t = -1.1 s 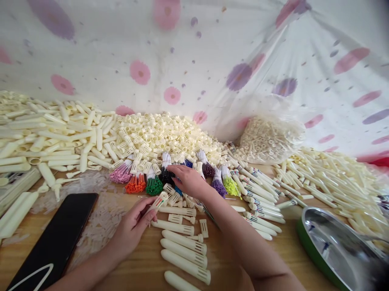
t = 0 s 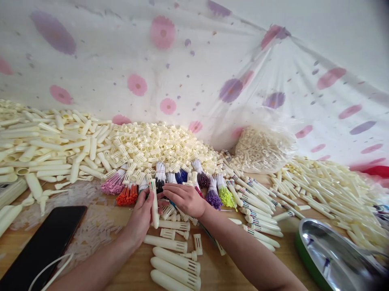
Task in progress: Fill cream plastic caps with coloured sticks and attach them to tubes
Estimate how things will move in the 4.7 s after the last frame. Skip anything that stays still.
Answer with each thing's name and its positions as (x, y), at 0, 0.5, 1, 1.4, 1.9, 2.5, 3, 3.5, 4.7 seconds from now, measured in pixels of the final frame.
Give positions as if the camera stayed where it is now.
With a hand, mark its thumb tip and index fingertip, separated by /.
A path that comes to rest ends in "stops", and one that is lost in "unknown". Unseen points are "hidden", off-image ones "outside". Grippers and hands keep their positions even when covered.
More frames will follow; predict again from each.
cream tube with slotted cap: (154, 205) (163, 207) stops
thin stick with coloured tip: hidden (194, 183) (190, 190) (189, 191) (189, 192) (180, 201) (178, 201) (174, 202) hidden
left hand: (160, 188)/(155, 190) (169, 210)/(169, 205) (169, 210)/(176, 203) (169, 210)/(177, 200) (170, 211)/(177, 200) (168, 210)/(175, 199) (168, 210)/(175, 198) (168, 211)/(175, 197) (164, 212)/(173, 197)
right hand: (169, 199)/(160, 197) (204, 177)/(207, 178) (199, 181)/(203, 181) (198, 181)/(202, 181) (193, 184)/(198, 185) (180, 192)/(185, 196) (181, 195)/(181, 200) (181, 199)/(179, 199) (186, 202)/(180, 203)

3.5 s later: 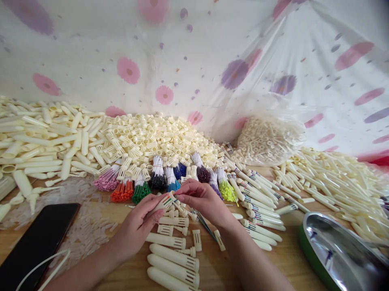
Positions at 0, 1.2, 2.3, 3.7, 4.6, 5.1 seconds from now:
cream tube with slotted cap: (160, 207) (161, 207) (158, 211) (156, 211) (158, 212) (168, 218)
teal metal tweezers: (205, 226) (205, 226) (209, 198) (186, 214) (187, 215) (192, 216)
left hand: (163, 209)/(171, 194) (159, 211)/(169, 194) (157, 210)/(158, 207) (160, 212)/(161, 210) (162, 214)/(165, 209) (163, 223)/(177, 209)
right hand: (176, 197)/(174, 197) (182, 201)/(175, 202) (217, 200)/(210, 197) (194, 214)/(189, 215) (197, 214)/(192, 217) (196, 217)/(192, 216)

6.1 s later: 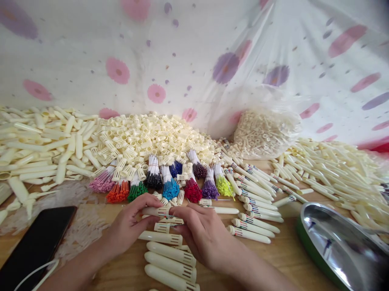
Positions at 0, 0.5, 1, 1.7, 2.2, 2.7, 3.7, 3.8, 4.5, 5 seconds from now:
cream tube with slotted cap: (156, 211) (154, 209) (156, 219) (156, 222) (153, 214) (164, 210) (161, 207) (161, 208) (172, 207) (174, 208)
teal metal tweezers: (192, 198) (191, 188) (208, 229) stops
white stick with light blue tip: hidden hidden hidden hidden hidden hidden (168, 195) (168, 196) (198, 181) (192, 192)
left hand: (157, 215)/(162, 207) (158, 213)/(154, 205) (158, 220)/(153, 217) (157, 223)/(155, 222) (159, 217)/(147, 213) (171, 197)/(166, 199) (166, 194)/(164, 196) (166, 194)/(164, 195) (175, 207)/(176, 203) (178, 212)/(178, 207)
right hand: (177, 226)/(171, 217) (193, 194)/(192, 197) (202, 215)/(204, 215) (177, 237)/(173, 241) (177, 186)/(171, 185) (172, 188)/(173, 190) (173, 197)/(166, 194) (175, 197)/(166, 193) (216, 167)/(219, 168) (200, 183)/(203, 182)

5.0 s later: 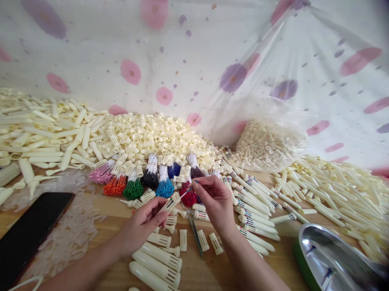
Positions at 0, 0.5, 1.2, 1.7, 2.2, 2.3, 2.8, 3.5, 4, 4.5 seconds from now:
cream tube with slotted cap: (167, 207) (165, 208) (161, 210) (161, 210) (166, 212) (168, 217) (163, 227) (164, 228) (165, 224) (164, 223)
teal metal tweezers: (196, 235) (196, 235) (196, 235) (192, 220) (209, 205) (209, 198) (199, 220) (190, 222) (196, 225) (219, 212)
white stick with light blue tip: (185, 193) (175, 199) (171, 211) (171, 211) (174, 213) (176, 215) (176, 223) (179, 224) (187, 225) (179, 214)
left hand: (169, 211)/(171, 207) (169, 211)/(170, 208) (160, 211)/(156, 210) (158, 210)/(154, 210) (164, 216)/(169, 208) (165, 220)/(172, 213) (166, 219)/(168, 241) (166, 223)/(169, 239) (168, 226)/(174, 218) (165, 215)/(170, 231)
right hand: (193, 185)/(197, 184) (176, 194)/(181, 202) (188, 190)/(191, 203) (196, 224)/(194, 221) (212, 206)/(205, 200) (215, 204)/(204, 192) (199, 221)/(198, 221) (192, 223)/(191, 222) (196, 219)/(194, 226) (209, 214)/(208, 210)

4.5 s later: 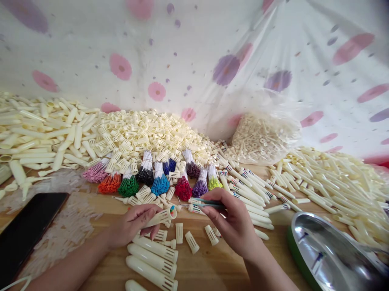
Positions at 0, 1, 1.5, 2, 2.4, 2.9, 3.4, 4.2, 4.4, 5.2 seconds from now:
cream tube with slotted cap: (158, 218) (158, 228) (158, 227) (161, 222) (162, 216) (156, 210) (147, 194) (148, 196) (152, 198) (160, 213)
teal metal tweezers: (210, 205) (184, 219) (183, 221) (185, 217) (188, 215) (206, 204) (192, 232) stops
white stick with light blue tip: (173, 209) (172, 224) (175, 222) (170, 219) hidden hidden hidden hidden hidden hidden
white stick with dark blue tip: hidden hidden hidden hidden hidden hidden hidden (168, 175) (186, 184) (195, 208)
left hand: (159, 210)/(165, 225) (159, 217)/(160, 238) (161, 219)/(167, 236) (163, 221)/(169, 218) (162, 217)/(169, 211) (157, 207)/(163, 202) (151, 194)/(152, 193) (152, 193)/(155, 192) (152, 197)/(157, 192) (161, 217)/(166, 206)
right hand: (201, 207)/(200, 203) (188, 219)/(185, 220) (187, 219)/(185, 223) (190, 216)/(190, 222) (190, 213)/(194, 224) (198, 205)/(200, 205) (183, 196)/(188, 196) (171, 175)/(173, 181) (187, 185)/(199, 195) (204, 204)/(214, 205)

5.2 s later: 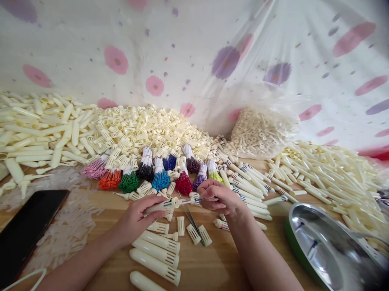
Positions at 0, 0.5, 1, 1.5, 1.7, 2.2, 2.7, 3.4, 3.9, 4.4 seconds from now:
cream tube with slotted cap: (161, 207) (162, 207) (157, 203) (157, 203) (158, 203) (158, 210) (159, 210) (159, 217) (161, 218) (162, 219)
teal metal tweezers: (194, 224) (194, 224) (194, 224) (194, 224) (194, 224) (198, 233) (194, 209) (195, 210) (187, 212) (187, 213)
white stick with dark blue tip: (196, 201) (193, 202) (172, 197) (169, 198) (168, 200) (164, 211) (167, 212) (171, 213) (174, 215) (175, 216)
left hand: (162, 211)/(167, 200) (164, 212)/(169, 202) (163, 204)/(165, 194) (162, 206)/(164, 196) (162, 207)/(165, 196) (160, 213)/(164, 205) (161, 215)/(165, 204) (162, 213)/(165, 226) (163, 216)/(170, 222) (164, 217)/(171, 221)
right hand: (205, 197)/(215, 198) (199, 198)/(209, 199) (173, 195)/(173, 199) (173, 195)/(171, 203) (177, 192)/(176, 203) (186, 214)/(188, 214) (195, 214)/(188, 204) (195, 211)/(191, 206) (192, 213)/(190, 214) (192, 216)/(192, 217)

